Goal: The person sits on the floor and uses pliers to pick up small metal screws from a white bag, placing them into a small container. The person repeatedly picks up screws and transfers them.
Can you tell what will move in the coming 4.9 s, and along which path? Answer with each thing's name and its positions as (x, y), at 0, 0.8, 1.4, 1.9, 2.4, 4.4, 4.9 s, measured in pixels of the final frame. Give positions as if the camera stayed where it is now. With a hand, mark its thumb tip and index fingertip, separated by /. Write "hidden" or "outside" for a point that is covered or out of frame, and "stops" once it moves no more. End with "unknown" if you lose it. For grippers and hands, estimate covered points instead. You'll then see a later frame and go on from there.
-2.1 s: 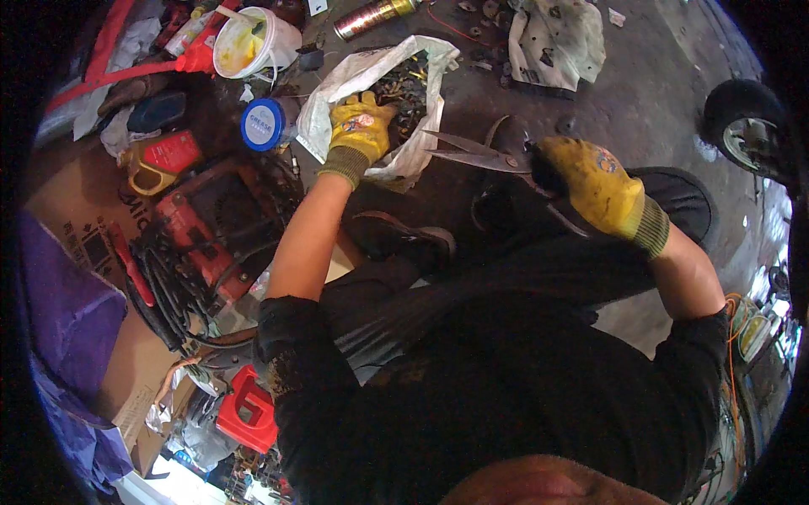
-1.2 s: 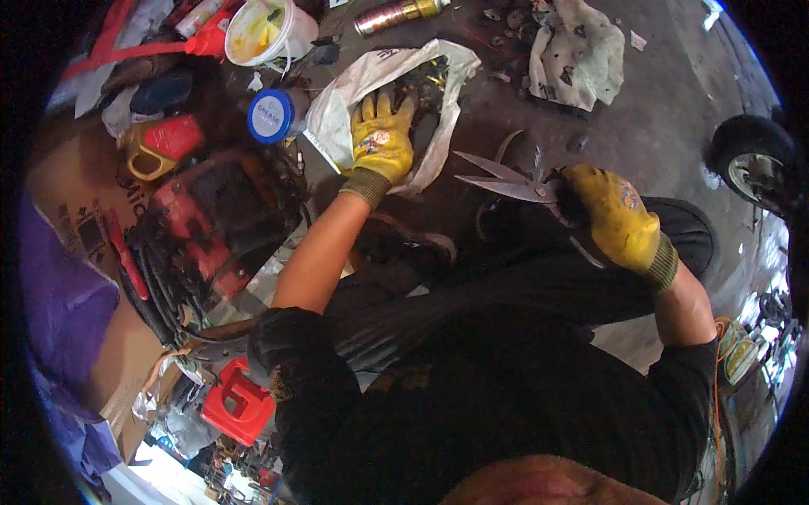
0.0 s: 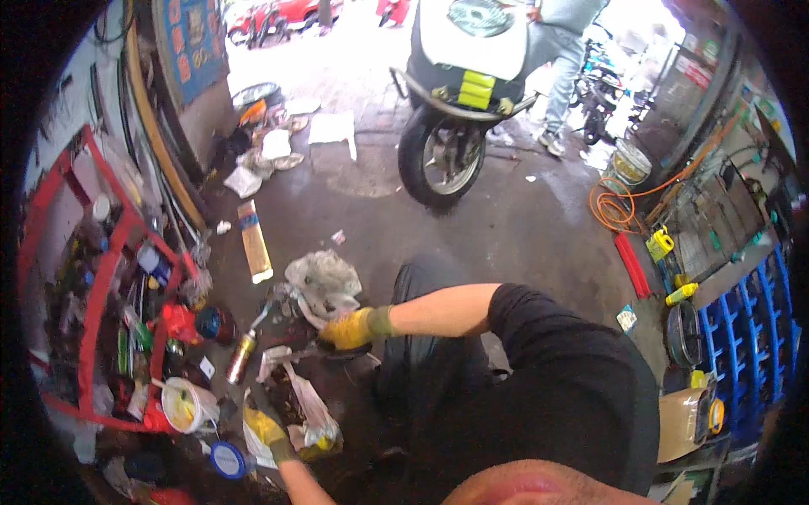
metal tin snips: (322, 343) (286, 347) (259, 383) (280, 375) (271, 351) (288, 379) (298, 385)
white plastic bag of screws: (293, 410) (272, 421) stops
left hand: (254, 384)/(263, 385) (295, 381)/(303, 366) (304, 410)/(289, 396) (308, 416)/(306, 399) (276, 399)/(268, 387) (265, 404)/(253, 398) (279, 411)/(272, 409)
right hand: (335, 347)/(324, 340) (308, 358)/(292, 349) (276, 364)/(249, 361) (279, 371)/(252, 375) (297, 354)/(265, 334) (308, 376)/(294, 366) (312, 394)/(307, 376)

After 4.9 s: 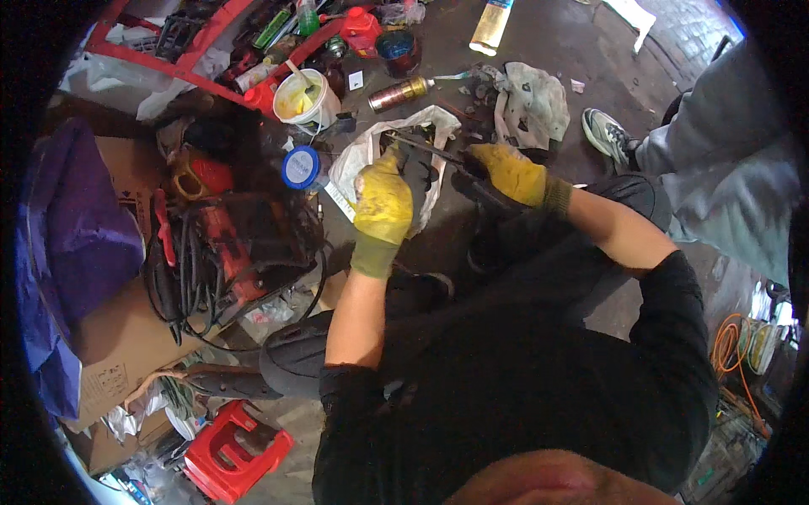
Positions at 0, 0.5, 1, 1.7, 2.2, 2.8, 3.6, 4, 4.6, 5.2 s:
metal tin snips: (453, 158) (446, 153) (446, 159) (449, 167) (448, 164) (451, 155) (454, 148) (456, 152) (451, 149) (444, 138)
small dark metal clip: (392, 139) hidden hidden (381, 153) hidden hidden hidden hidden hidden hidden
left hand: (408, 163)/(402, 155) (421, 163)/(417, 151) (418, 171)/(411, 160) (396, 168)/(389, 152) (408, 168)/(397, 150) (389, 157)/(393, 153) (413, 157)/(406, 145) (405, 173)/(418, 160) (408, 137)/(402, 126) (398, 147)/(408, 143)
right hand: (459, 178)/(467, 159) (458, 174)/(463, 144) (461, 173)/(467, 149) (467, 191)/(468, 176) (468, 200)/(459, 166) (471, 177)/(473, 157) (481, 170)/(479, 148) (483, 177)/(472, 162) (454, 187)/(448, 171) (457, 170)/(436, 135)

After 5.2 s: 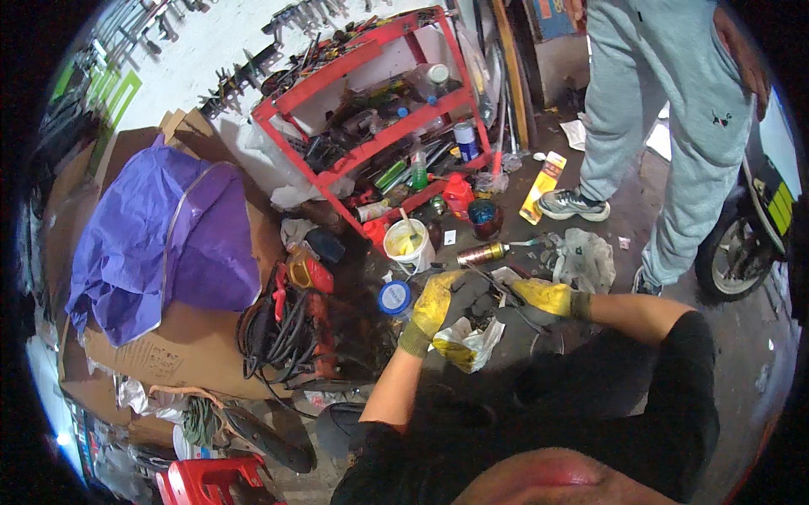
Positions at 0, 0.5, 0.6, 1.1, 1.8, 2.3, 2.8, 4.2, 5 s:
metal tin snips: (503, 289) (499, 284) (488, 266) (514, 228) (528, 227) (529, 223) (517, 225) (476, 295) (475, 303)
left hand: (469, 290)/(476, 288) (462, 280)/(471, 277) (457, 266)/(462, 263) (325, 58)/(308, 46) (327, 42)/(311, 39) (335, 40)/(320, 41) (343, 51)/(324, 49) (450, 294)/(457, 293) (445, 311)/(442, 297)
right hand: (509, 313)/(499, 287) (520, 299)/(515, 289) (513, 288)/(507, 278) (530, 243)/(525, 243) (549, 236)/(548, 232) (555, 236)/(552, 231) (547, 235)/(541, 223) (507, 298)/(492, 272) (493, 307)/(488, 279)

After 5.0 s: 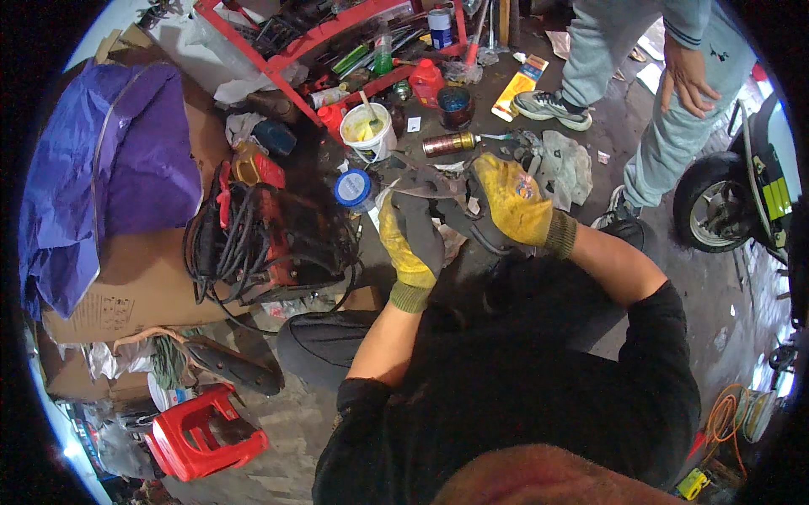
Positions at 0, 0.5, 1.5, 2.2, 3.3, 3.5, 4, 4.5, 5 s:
metal tin snips: (455, 192) (454, 192) (458, 192) (466, 207) (474, 218) (470, 210) (449, 211) (476, 204) (470, 209)
small dark metal clip: (407, 181) hidden hidden (423, 188) (424, 195) (430, 188) hidden hidden hidden
left hand: (421, 199)/(417, 182) (411, 185)/(424, 170) (411, 172)/(434, 179) (419, 185)/(435, 200) (427, 206)/(433, 208) (416, 189)/(434, 189) (403, 171)/(427, 178) (440, 189)/(452, 197) (428, 190)/(446, 196)
right hand: (476, 198)/(472, 165) (489, 204)/(471, 184) (491, 243)/(468, 218) (479, 233)/(467, 212) (483, 234)/(476, 219) (479, 233)/(475, 218) (467, 235)/(466, 219) (483, 224)/(484, 194) (501, 219)/(486, 198)

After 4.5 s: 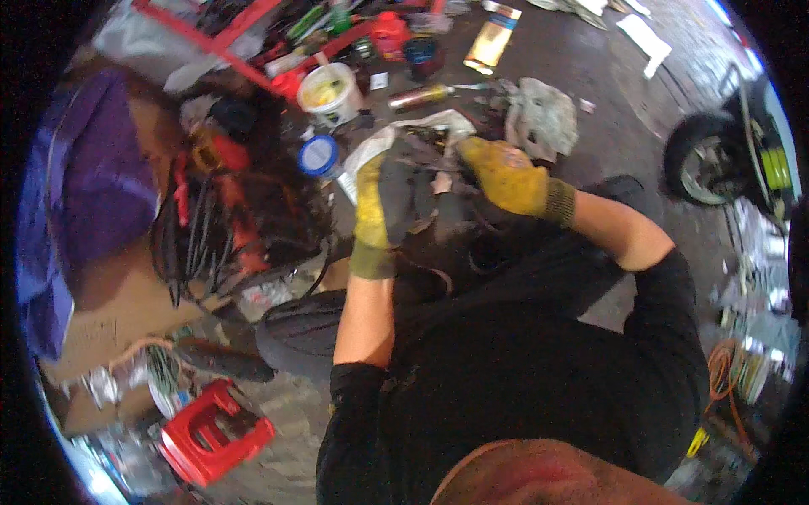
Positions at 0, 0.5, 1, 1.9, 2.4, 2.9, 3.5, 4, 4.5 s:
metal tin snips: (449, 164) (443, 171) (448, 159) (450, 165) (452, 172) (452, 180) (464, 175) (501, 140) (491, 151)
small dark metal clip: hidden hidden hidden hidden hidden hidden hidden (463, 122) (442, 125)
left hand: (406, 153)/(420, 160) (391, 156)/(413, 160) (379, 148)/(384, 133) (413, 191)/(406, 164) (411, 181)/(404, 162) (412, 189)/(407, 165) (421, 186)/(424, 163) (476, 133)/(476, 114) (462, 135)/(460, 111)
right hand: (459, 186)/(457, 153) (479, 179)/(459, 157) (459, 189)/(464, 174) (479, 175)/(468, 153) (476, 191)/(468, 169) (474, 206)/(456, 183) (481, 192)/(475, 173) (514, 167)/(510, 150) (515, 168)/(509, 143)

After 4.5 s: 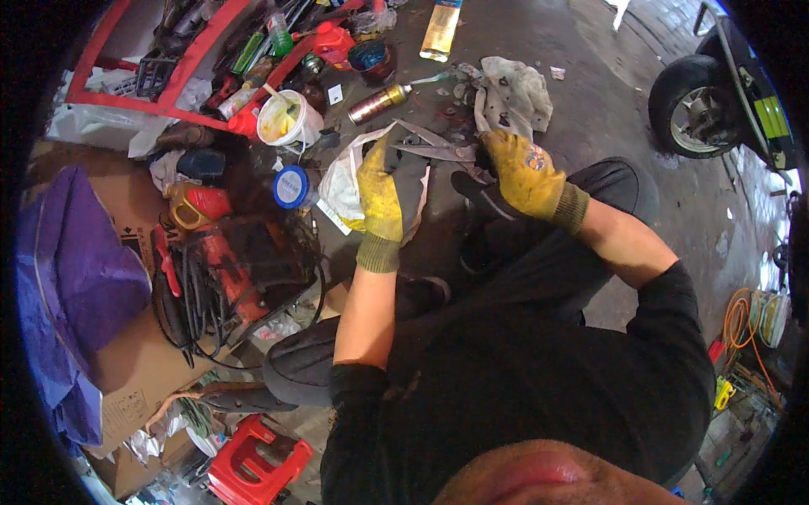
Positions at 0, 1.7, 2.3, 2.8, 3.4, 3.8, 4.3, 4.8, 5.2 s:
metal tin snips: (461, 154) (456, 160) (458, 169) (471, 144) (446, 166) (443, 174) (444, 167) (452, 188) (454, 187)
small dark metal clip: (399, 141) (394, 144) (393, 148) (402, 144) (401, 148) (397, 154) (397, 149) (402, 170) (402, 175)
left hand: (423, 149)/(417, 121) (422, 157)/(415, 133) (431, 166)/(428, 142) (426, 144)/(433, 132) (410, 147)/(392, 126) (409, 148)/(394, 127) (423, 139)/(413, 110) (389, 145)/(410, 123) (390, 147)/(418, 150)
right hand: (490, 169)/(481, 141) (473, 178)/(478, 145) (485, 183)/(475, 155) (468, 177)/(471, 154) (467, 180)/(470, 150) (465, 206)/(459, 164) (475, 188)/(464, 165) (500, 189)/(476, 165) (496, 186)/(473, 163)

